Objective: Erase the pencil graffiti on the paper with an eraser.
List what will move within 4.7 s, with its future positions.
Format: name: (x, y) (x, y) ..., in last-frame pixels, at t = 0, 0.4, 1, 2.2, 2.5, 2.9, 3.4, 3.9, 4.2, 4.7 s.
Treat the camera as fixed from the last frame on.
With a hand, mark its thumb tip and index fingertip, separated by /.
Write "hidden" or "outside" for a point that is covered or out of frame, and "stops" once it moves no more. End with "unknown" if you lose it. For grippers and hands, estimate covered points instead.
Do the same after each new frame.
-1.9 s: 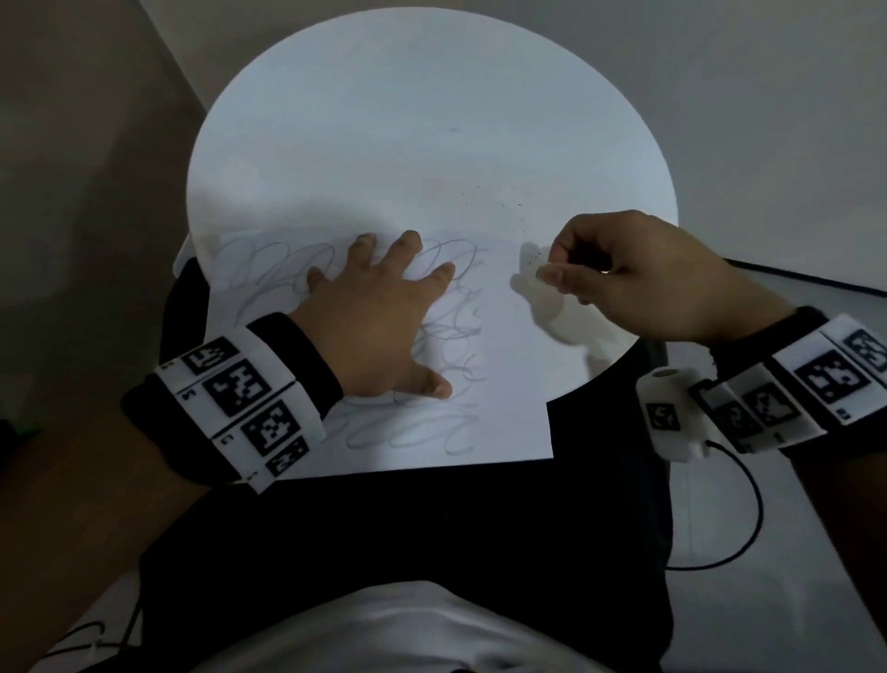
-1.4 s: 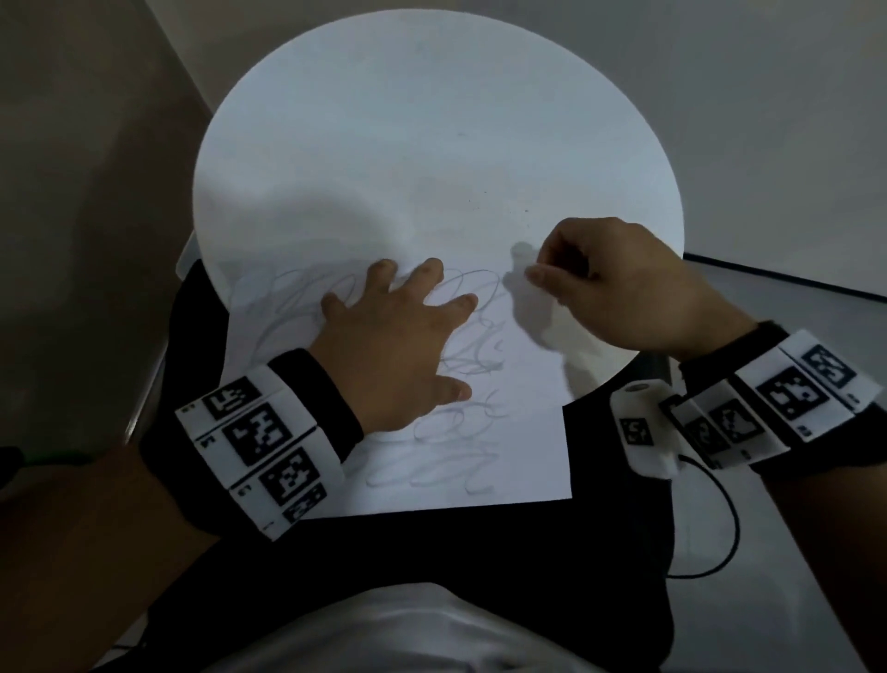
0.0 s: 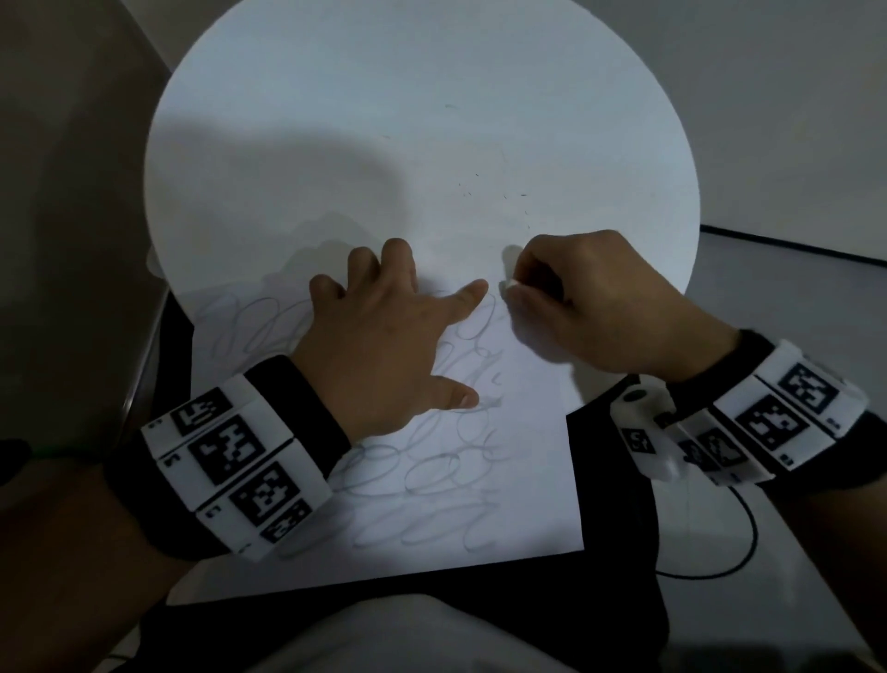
small white eraser: (510, 286) (500, 321) (494, 310) (502, 281) (509, 285) (474, 336) (490, 323) (487, 303) hidden hidden
right hand: (515, 283)/(538, 297) (510, 315)/(535, 327) (501, 304)/(517, 316) (505, 275)/(521, 291) (508, 282)/(527, 300) (485, 329)/(500, 354) (492, 313)/(523, 337) (485, 296)/(527, 325) (480, 287)/(525, 317) (481, 328)/(510, 359)

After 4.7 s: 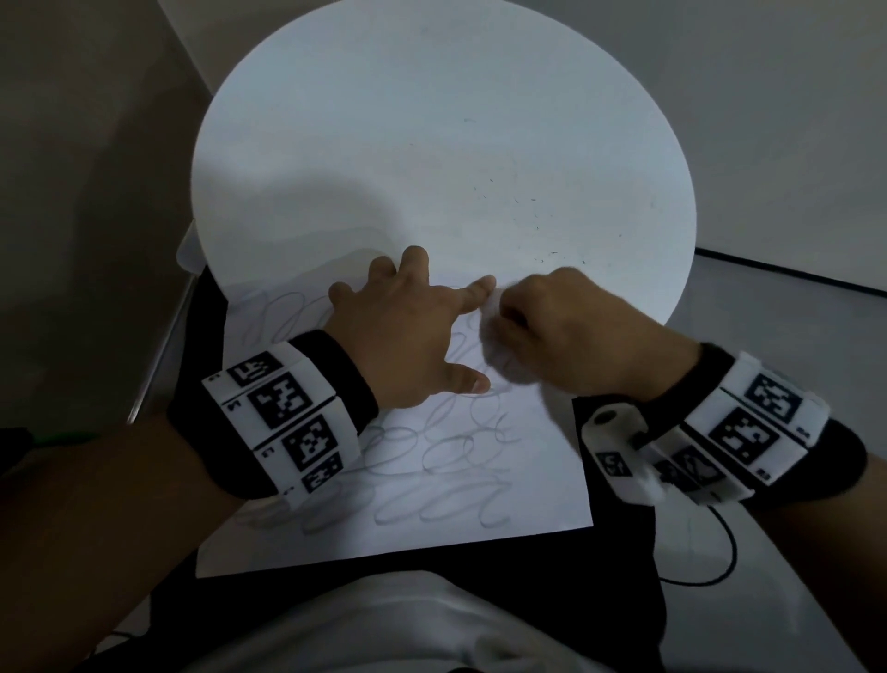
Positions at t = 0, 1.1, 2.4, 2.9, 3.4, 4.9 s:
white paper with pencil scribbles: (395, 398) (395, 397) (403, 384) (401, 382) (402, 371) (409, 356)
left hand: (495, 381)/(489, 272) (488, 398)/(482, 270) (497, 387)/(485, 260) (494, 382)/(482, 259) (497, 364)/(479, 249) (497, 388)/(500, 281)
right hand: (494, 313)/(520, 345) (498, 332)/(534, 359) (500, 348)/(545, 365) (496, 358)/(549, 378) (508, 347)/(554, 373) (511, 323)/(550, 345)

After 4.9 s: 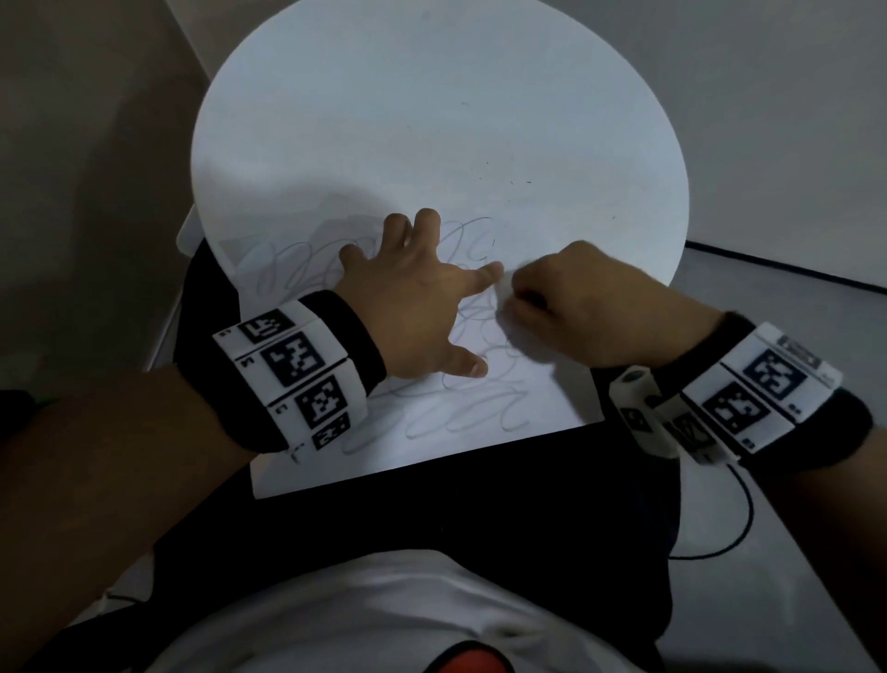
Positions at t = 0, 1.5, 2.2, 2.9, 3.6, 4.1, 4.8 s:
white paper with pencil scribbles: (406, 333) (400, 319) (396, 307) (390, 295) (379, 282) stops
small white eraser: hidden hidden hidden hidden (504, 307) (494, 325) (494, 325)
left hand: (492, 364)/(496, 260) (484, 366)/(484, 246) (483, 349)/(474, 234) (476, 339)/(465, 223) (468, 319)/(453, 208) (466, 316)/(451, 205) (461, 352)/(446, 200)
right hand: (506, 300)/(544, 321) (486, 334)/(533, 354) (510, 303)/(555, 325) (487, 340)/(532, 355) (501, 303)/(545, 325) (491, 326)/(535, 344) (493, 320)/(548, 341)

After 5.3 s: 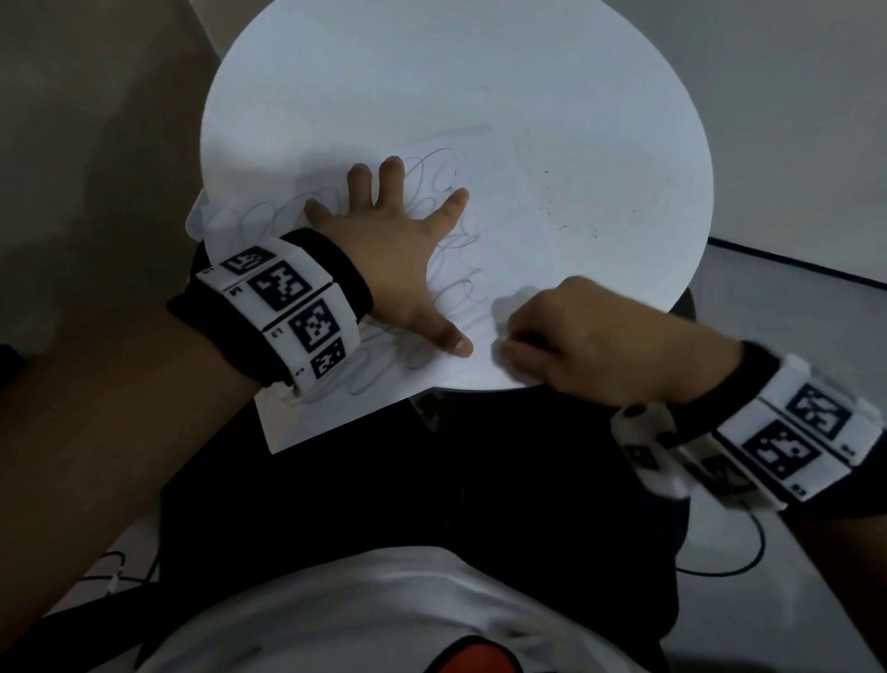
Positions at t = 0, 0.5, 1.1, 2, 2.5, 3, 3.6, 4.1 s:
white paper with pencil scribbles: (388, 271) (389, 268) (399, 264) (410, 277) (409, 269) (416, 272) (414, 287) (407, 291)
small white eraser: hidden hidden (594, 187) (499, 284) (546, 221) (592, 159) (524, 209) (553, 162)
left hand: (475, 355)/(463, 189) (473, 352)/(461, 188) (455, 369)/(462, 184) (472, 343)/(460, 168) (453, 344)/(458, 167) (455, 229)/(455, 220) (466, 280)/(457, 195) (467, 286)/(443, 190)
right hand: (497, 341)/(551, 359) (521, 313)/(577, 335) (587, 192)/(590, 217) (496, 280)/(482, 305) (539, 209)/(523, 228) (579, 172)/(587, 193) (519, 212)/(544, 214) (526, 172)/(525, 160)

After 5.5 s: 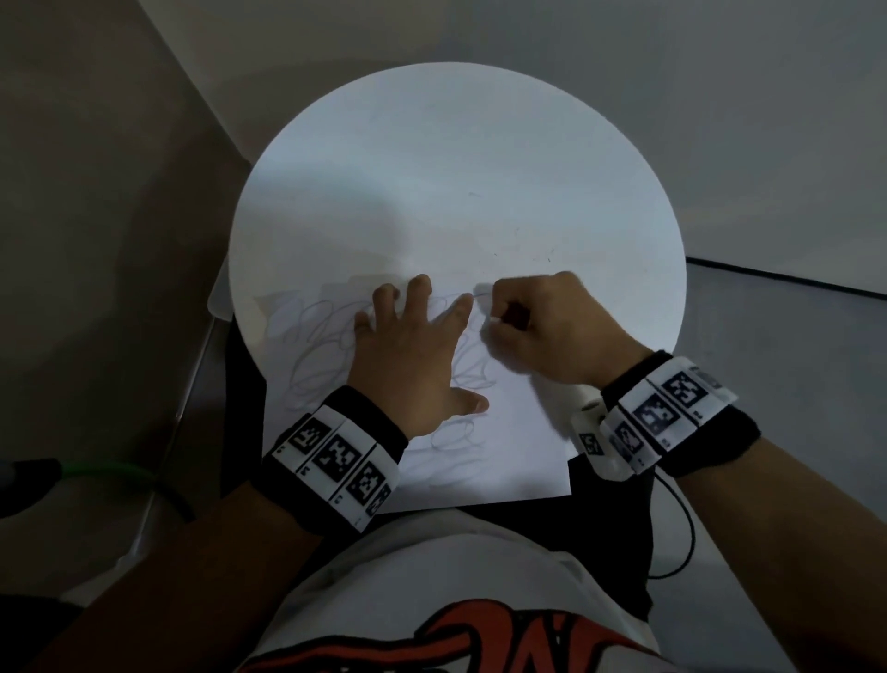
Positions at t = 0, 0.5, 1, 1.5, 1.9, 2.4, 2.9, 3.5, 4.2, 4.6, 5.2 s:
small white eraser: (493, 322) (504, 324) (530, 344) (517, 384) (523, 366) hidden hidden (501, 376) (519, 361) (491, 373) (490, 351)
left hand: (487, 406)/(464, 297) (490, 409)/(464, 295) (501, 412)/(465, 292) (503, 415)/(464, 286) (508, 423)/(473, 288) (507, 433)/(494, 310) (504, 438)/(492, 309) (504, 439)/(492, 310) (545, 389)/(509, 357) (511, 383)/(461, 384) (485, 324)/(478, 359)
right hand: (501, 322)/(516, 327) (515, 321)/(527, 328) (537, 341)/(549, 350) (523, 381)/(542, 381) (520, 370)/(538, 371) (521, 395)/(540, 404) (512, 401)/(531, 414) (496, 383)/(509, 393) (527, 359)/(519, 367) (493, 379)/(493, 393) (492, 361)/(491, 369)

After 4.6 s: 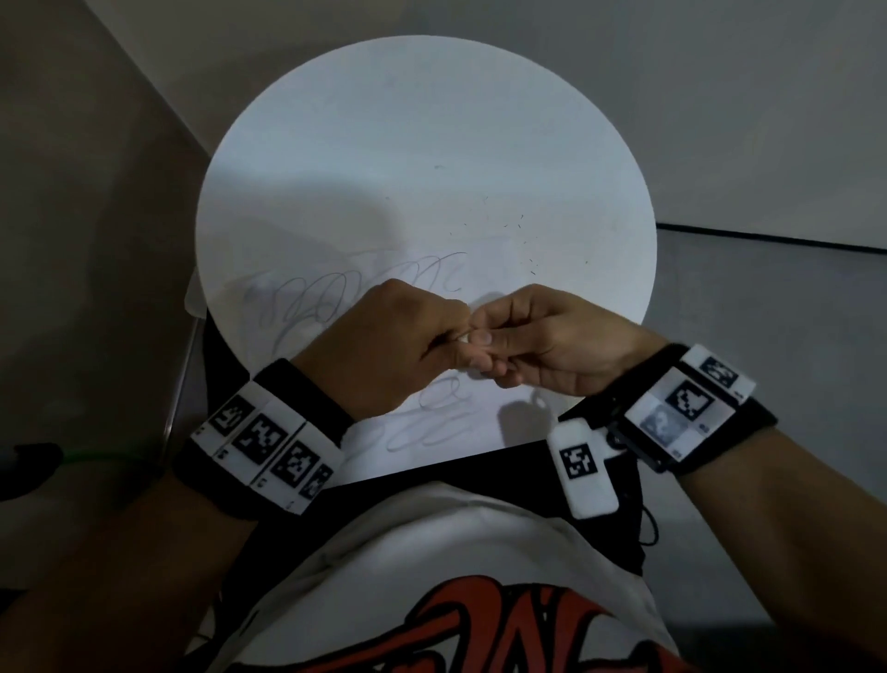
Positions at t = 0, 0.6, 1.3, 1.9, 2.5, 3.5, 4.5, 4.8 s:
small white eraser: (466, 337) (463, 316) (495, 296) (464, 251) (444, 253) (448, 245) stops
left hand: (487, 346)/(436, 351) (455, 289)/(452, 325) (446, 375)/(423, 280) (449, 371)/(425, 269) (451, 370)/(413, 260) stops
right hand: (469, 344)/(469, 357) (466, 326)/(465, 333) (481, 318)/(490, 293) (466, 254)/(467, 262) (459, 256)/(451, 261) (459, 240)/(460, 243) (455, 237)/(458, 244) (463, 233)/(463, 240)

